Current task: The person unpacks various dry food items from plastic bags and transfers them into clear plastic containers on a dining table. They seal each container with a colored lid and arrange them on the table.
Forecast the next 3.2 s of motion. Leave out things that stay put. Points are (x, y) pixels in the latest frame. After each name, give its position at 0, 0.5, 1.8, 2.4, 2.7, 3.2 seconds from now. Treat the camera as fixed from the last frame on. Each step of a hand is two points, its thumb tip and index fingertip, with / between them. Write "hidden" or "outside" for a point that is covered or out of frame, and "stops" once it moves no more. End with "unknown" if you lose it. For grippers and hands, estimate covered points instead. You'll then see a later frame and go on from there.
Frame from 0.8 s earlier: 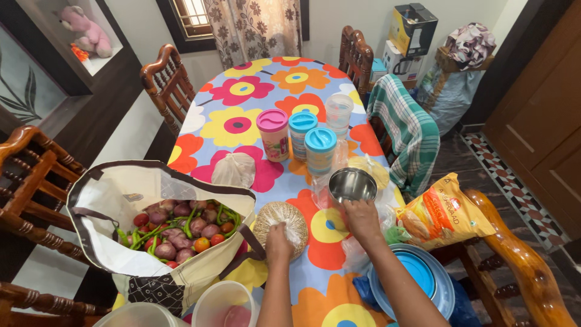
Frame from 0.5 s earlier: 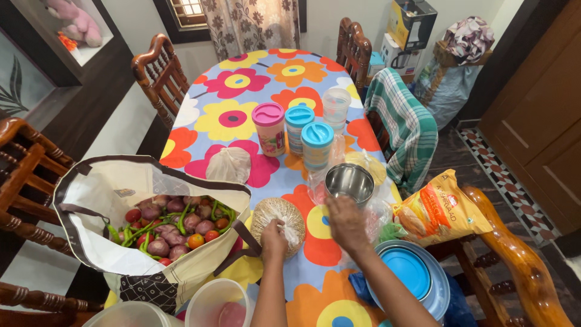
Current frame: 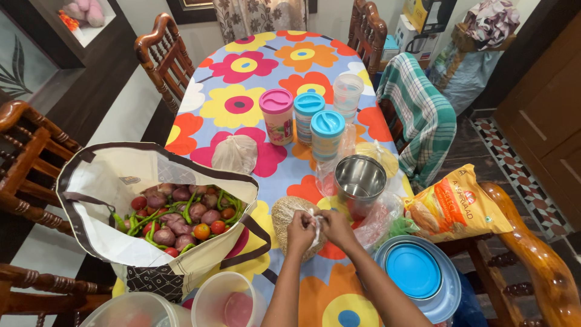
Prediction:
clear plastic bag of grains: (298, 223) (295, 222) (312, 227) (316, 234) (321, 231) (321, 229)
left hand: (313, 222)/(308, 217) (309, 220)/(307, 215) (298, 219)/(301, 213) (307, 222)/(308, 218) (309, 218)/(307, 217) (306, 208)/(302, 210)
right hand: (320, 221)/(317, 214) (328, 211)/(319, 207) (326, 218)/(331, 216) (326, 223)/(329, 219) (333, 217)/(334, 218) (339, 215)/(340, 212)

